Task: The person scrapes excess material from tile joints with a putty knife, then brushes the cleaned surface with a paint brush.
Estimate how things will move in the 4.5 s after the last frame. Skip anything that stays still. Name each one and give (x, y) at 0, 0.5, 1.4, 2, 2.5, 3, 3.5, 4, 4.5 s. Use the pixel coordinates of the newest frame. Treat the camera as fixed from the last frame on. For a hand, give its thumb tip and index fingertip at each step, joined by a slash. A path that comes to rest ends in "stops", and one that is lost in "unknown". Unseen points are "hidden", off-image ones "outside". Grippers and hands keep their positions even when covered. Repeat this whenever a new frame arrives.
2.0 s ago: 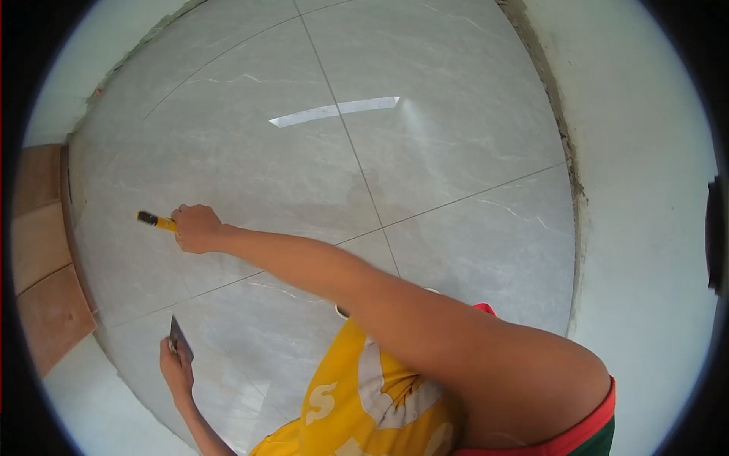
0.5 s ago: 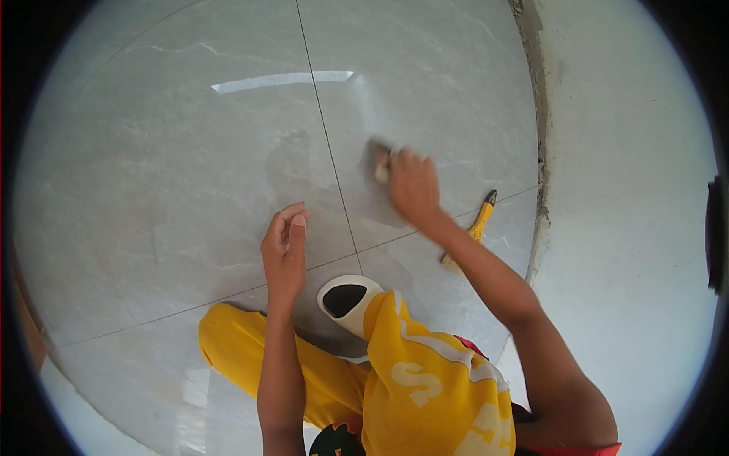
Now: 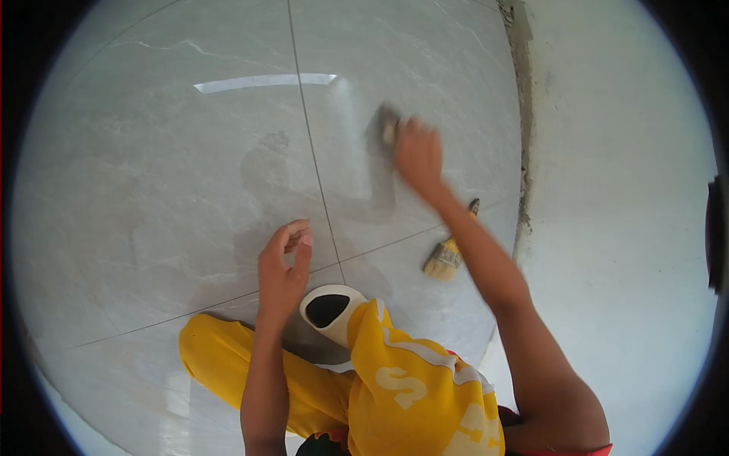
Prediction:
yellow paint brush: (451, 247) (451, 247) (451, 247) (425, 202) outside (512, 38) (518, 91) (427, 292) (435, 287)
wide metal putty knife: (390, 125) (384, 114) (326, 214) (246, 138) (251, 75) (254, 73) (255, 74) (326, 137) (443, 242)
left hand: (308, 239)/(306, 227) (298, 241)/(286, 270) (351, 211)/(315, 167) (271, 144)/(228, 113) (271, 76)/(234, 51) (276, 75)/(240, 51) (281, 77)/(242, 52) (352, 151)/(318, 104) (388, 260)/(386, 223)
right hand: (404, 137)/(405, 133) (401, 124)/(401, 124) (352, 238)/(346, 193) (403, 218)/(405, 205) outside (499, 35)/(513, 37) (509, 86)/(512, 88) (424, 309)/(433, 298) (443, 254)/(447, 239)

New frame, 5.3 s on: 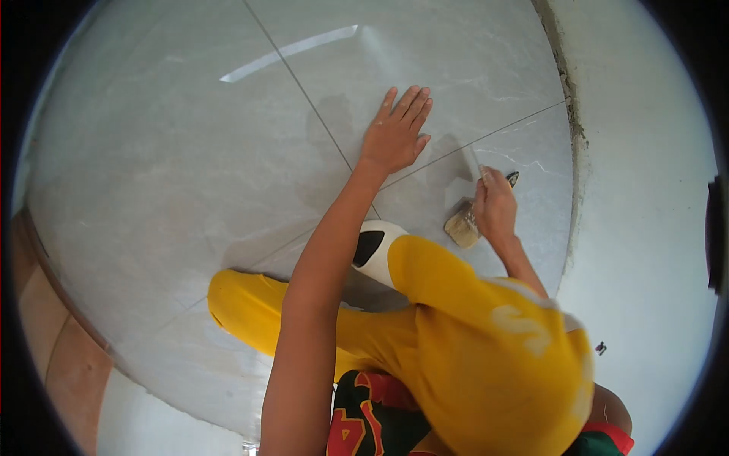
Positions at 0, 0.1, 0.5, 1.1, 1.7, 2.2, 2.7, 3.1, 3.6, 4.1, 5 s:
wide metal putty knife: (474, 166) (487, 165) (485, 167) (391, 177) (372, 164) (372, 121) (348, 105) (427, 60) (532, 83) (483, 93) (321, 71)
left hand: (429, 136)/(429, 101) (424, 149)/(425, 114) (399, 197)/(404, 160) (318, 122)/(297, 90) (245, 128)/(223, 108) (246, 127)/(223, 108) (246, 127)/(223, 107) (243, 126)/(221, 104) (421, 118)/(405, 77) (411, 150)/(401, 107) unknown
right hand: (482, 183)/(483, 168) (491, 183)/(491, 169) (489, 185)/(490, 174) (406, 199)/(398, 173) (396, 174)/(390, 151) (385, 141)/(386, 118) (375, 100)/(376, 92) (439, 80)/(441, 64) (534, 93)/(533, 95) (491, 117)/(488, 99) (344, 76)/(344, 63)

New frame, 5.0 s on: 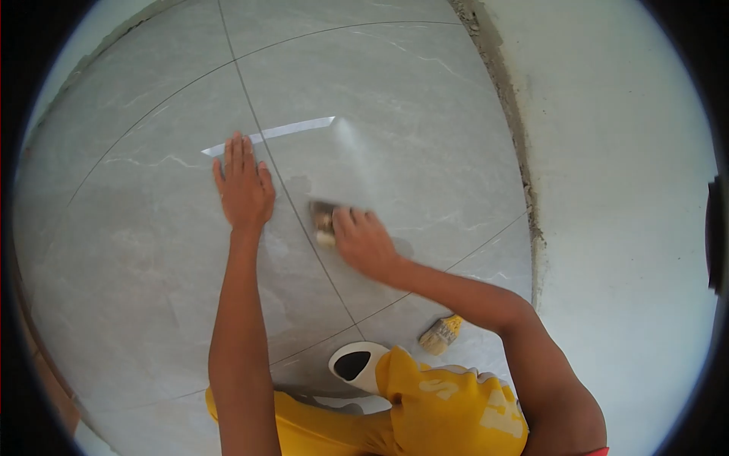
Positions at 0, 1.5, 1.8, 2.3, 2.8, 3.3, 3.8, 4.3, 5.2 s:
wide metal putty knife: (325, 221) (354, 103) (356, 39) (382, 40) (328, 89) (425, 174) (488, 137) (486, 181) (405, 149)
right hand: (345, 228)/(345, 217) (375, 117)/(372, 103) (361, 60)/(365, 59) (385, 39)/(393, 37) (324, 96)/(333, 90) (435, 186)/(440, 171) (492, 153)/(495, 151) (488, 182)/(491, 182) (418, 166)/(422, 162)

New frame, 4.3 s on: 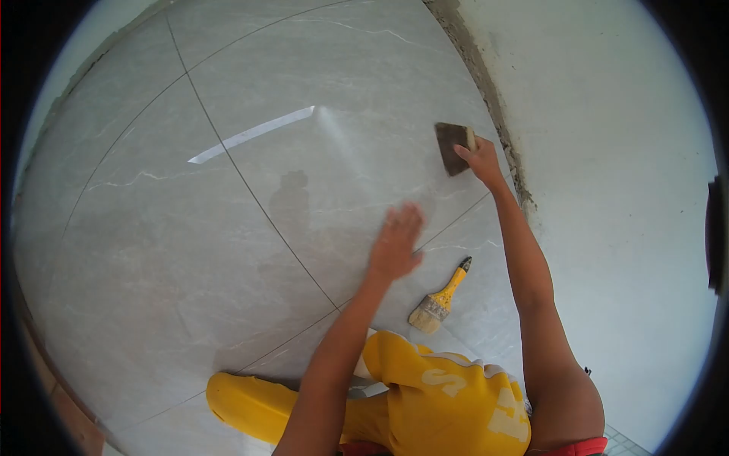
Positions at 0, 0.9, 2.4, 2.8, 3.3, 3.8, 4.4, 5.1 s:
yellow paint brush: (442, 298) (442, 298) (442, 298) (442, 298) (442, 298) (445, 297) (504, 162) (458, 167)
wide metal putty knife: (454, 146) (360, 125) (419, 5) (340, 0) (272, 229) (250, 357) (252, 356) (250, 389)
left hand: (418, 248)/(416, 210) (272, 192)/(249, 169) (274, 187)/(249, 163) (273, 187)/(248, 167) (267, 242)/(261, 218) (236, 364)/(231, 337) (243, 361)/(232, 336) (250, 393)/(229, 387)
right hand: (456, 146)/(461, 146) (376, 140)/(379, 135) (424, 12)/(429, 14) (348, 6)/(355, 5) (285, 274)/(275, 239) (435, 303)/(469, 286) (502, 169)/(510, 167) (449, 169)/(457, 156)

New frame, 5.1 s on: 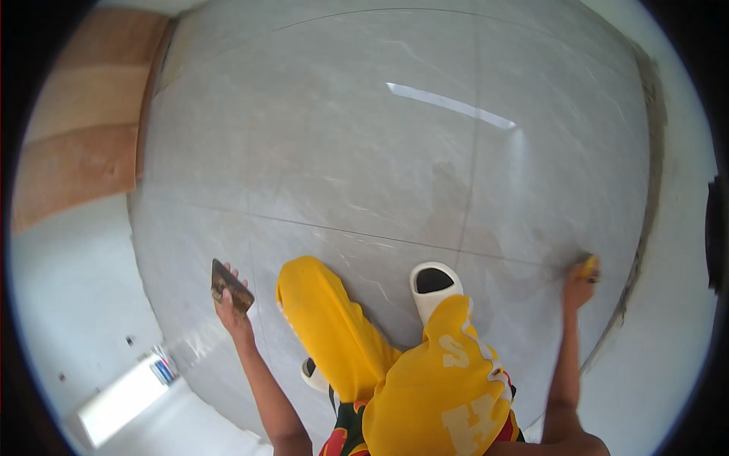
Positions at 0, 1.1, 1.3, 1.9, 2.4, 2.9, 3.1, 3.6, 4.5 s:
yellow paint brush: (588, 269) (332, 161) (289, 165) (410, 218) (352, 225) (274, 116) (317, 214) (261, 112) (292, 181)
wide metal putty knife: (231, 287) (299, 292) (299, 283) (326, 275) (334, 278) (337, 277) (338, 277) (329, 206) (290, 214)
left hand: (225, 290)/(218, 269) (298, 291)/(295, 284) (298, 288)/(302, 287) (320, 282)/(324, 282) (329, 284)/(333, 282) (332, 283)/(335, 283) (333, 283)/(336, 282) (333, 207)/(324, 196) (289, 217)/(286, 212)
right hand: (580, 264)/(595, 258) (328, 177)/(323, 161) (289, 190)/(285, 177) (410, 213)/(396, 210) (350, 227)/(346, 225) (281, 127)/(279, 122) (318, 211)/(317, 210) (264, 130)/(272, 120) (288, 184)/(286, 179)

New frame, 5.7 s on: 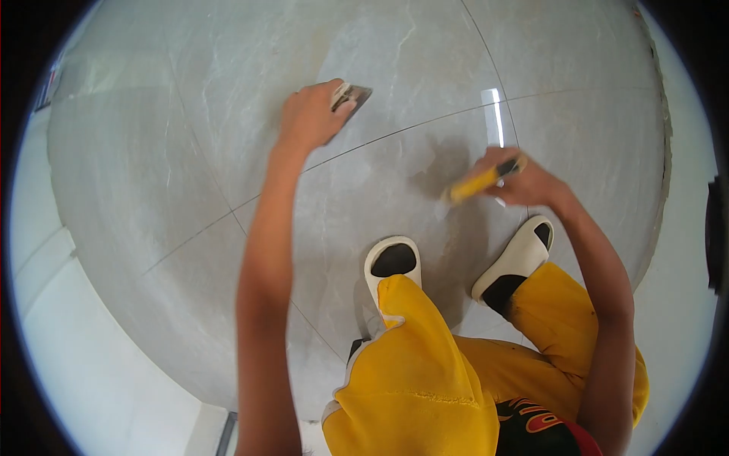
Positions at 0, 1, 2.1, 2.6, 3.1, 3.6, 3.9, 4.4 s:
yellow paint brush: (478, 182) (466, 12) (507, 191) (426, 138) (553, 122) (620, 167) (529, 156) (523, 125)
wide metal putty knife: (347, 104) (387, 111) (291, 161) (303, 186) (444, 105) (356, 143) (308, 169) (234, 299)
left hand: (360, 105)/(348, 98) (390, 104)/(371, 101) (288, 167)/(276, 163) (300, 186)/(281, 192) (450, 100)/(435, 84) (522, 100)/(525, 91) (301, 178)/(292, 169) (227, 298)/(224, 297)
right hand: (486, 185)/(478, 167) (471, 46)/(480, 37) (519, 185)/(519, 171) (441, 122)/(452, 110) (538, 128)/(544, 135) (610, 163)/(613, 176) (523, 176)/(522, 164) (526, 111)/(531, 101)

